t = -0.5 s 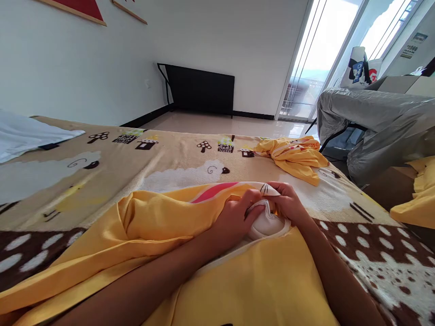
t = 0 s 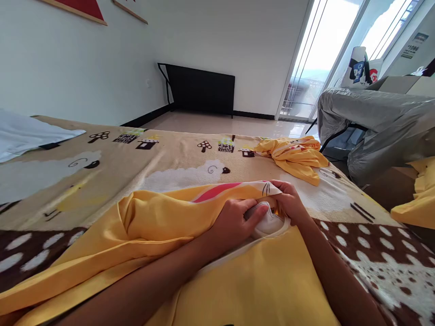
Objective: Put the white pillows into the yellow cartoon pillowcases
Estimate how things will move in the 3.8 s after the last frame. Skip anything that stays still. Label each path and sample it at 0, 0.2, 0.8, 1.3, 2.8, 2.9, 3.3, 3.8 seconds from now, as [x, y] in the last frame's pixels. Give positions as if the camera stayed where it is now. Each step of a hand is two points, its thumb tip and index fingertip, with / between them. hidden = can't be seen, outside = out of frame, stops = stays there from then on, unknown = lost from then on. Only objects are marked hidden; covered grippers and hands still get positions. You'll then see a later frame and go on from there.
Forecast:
white pillow: [262, 227] [260, 228] [258, 230] [257, 230] [258, 230] [258, 230] [259, 230] [227, 264]
left hand: [265, 207]/[257, 220] [267, 206]/[263, 215] [266, 206]/[259, 214] [262, 202]/[262, 201] [259, 211]/[261, 214] [258, 210]/[257, 210] [257, 210]/[256, 206] [264, 220]/[276, 209]
right hand: [263, 194]/[258, 189] [262, 195]/[258, 190] [262, 196]/[257, 191] [261, 197]/[256, 191] [264, 212]/[264, 207] [264, 211]/[262, 206] unknown

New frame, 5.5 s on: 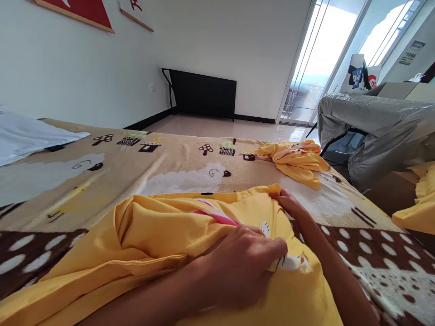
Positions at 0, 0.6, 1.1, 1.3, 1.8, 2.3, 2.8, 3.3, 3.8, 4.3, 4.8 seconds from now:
yellow cartoon pillowcase: [197, 246] [200, 241] [201, 247] [203, 246] [206, 252] [208, 253] [204, 272] [191, 281] [199, 265] [187, 274] [187, 272]
white pillow: hidden [216, 308] [216, 308] [216, 308] [216, 308] [217, 274] [199, 253] [197, 248] [203, 233] [203, 234] [223, 237]
left hand: [274, 266]/[271, 274] [282, 271]/[287, 236] [294, 319]/[278, 303] [291, 317]/[281, 306] [270, 188]/[262, 165] [273, 195]/[266, 200] [231, 157]/[225, 161] [218, 148]/[214, 154] [223, 157]/[219, 161] [222, 157]/[220, 164] unknown
right hand: [268, 196]/[270, 197] [274, 184]/[274, 187] [276, 184]/[281, 192] [280, 178]/[281, 182] [283, 184]/[277, 177] [262, 205]/[263, 191] [268, 234]/[271, 234] [328, 315]/[308, 293] [322, 249]/[324, 255] [245, 284]/[235, 244] [282, 281]/[305, 286]

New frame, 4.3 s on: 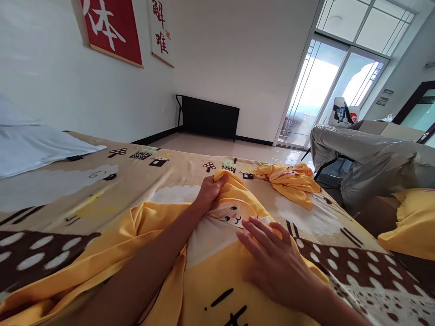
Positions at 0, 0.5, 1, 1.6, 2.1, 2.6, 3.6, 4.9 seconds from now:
yellow cartoon pillowcase: [200, 267] [200, 267] [199, 259] [197, 259] [190, 258] [187, 262] [178, 277] [183, 278]
white pillow: [209, 241] [225, 247] [216, 229] [215, 229] [205, 225] [202, 231] [204, 233] [207, 230]
right hand: [248, 273]/[241, 241] [276, 278]/[295, 283] [258, 256]/[260, 246] [268, 263]/[271, 251] [272, 258]/[270, 251] [288, 278]/[293, 269] [279, 237]/[279, 240] [288, 237]/[285, 237]

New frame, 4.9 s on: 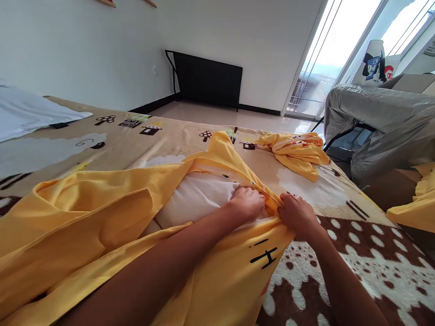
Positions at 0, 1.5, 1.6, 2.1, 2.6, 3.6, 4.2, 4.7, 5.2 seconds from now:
white pillow: [198, 199] [197, 200] [197, 200] [196, 200] [196, 200] [194, 200] [192, 197] stops
left hand: [259, 207]/[259, 206] [264, 212]/[269, 212] [266, 212]/[267, 216] [275, 209]/[278, 209] [274, 204]/[276, 196] [271, 200]/[267, 200] [268, 200]/[265, 203] [263, 208]/[266, 213] [255, 215]/[262, 218]
right hand: [284, 209]/[281, 209] [288, 202]/[284, 201] [287, 202]/[283, 199] [282, 189]/[282, 185] [284, 197]/[282, 187] [281, 195]/[278, 194] [275, 191]/[271, 188] [272, 196]/[268, 193] [275, 190]/[273, 186]

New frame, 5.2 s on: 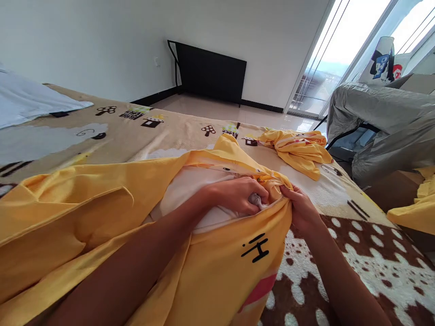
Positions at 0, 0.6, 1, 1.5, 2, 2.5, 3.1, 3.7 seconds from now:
left hand: [258, 210]/[264, 213] [265, 201]/[280, 191] [265, 204]/[259, 209] [275, 186]/[268, 194] [279, 196]/[265, 203] [273, 197]/[265, 202] [272, 197]/[265, 201] [277, 192]/[268, 203]
right hand: [278, 186]/[276, 182] [277, 190]/[276, 182] [280, 186]/[276, 183] [279, 188]/[277, 183] [275, 191]/[275, 187] [276, 195]/[276, 198] [273, 195]/[270, 189] [274, 201]/[273, 199]

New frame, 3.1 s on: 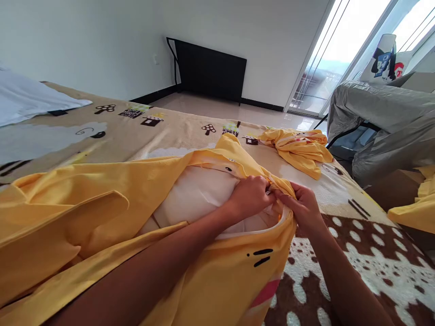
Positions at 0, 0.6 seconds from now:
right hand: [275, 195]/[271, 189] [276, 201]/[274, 198]

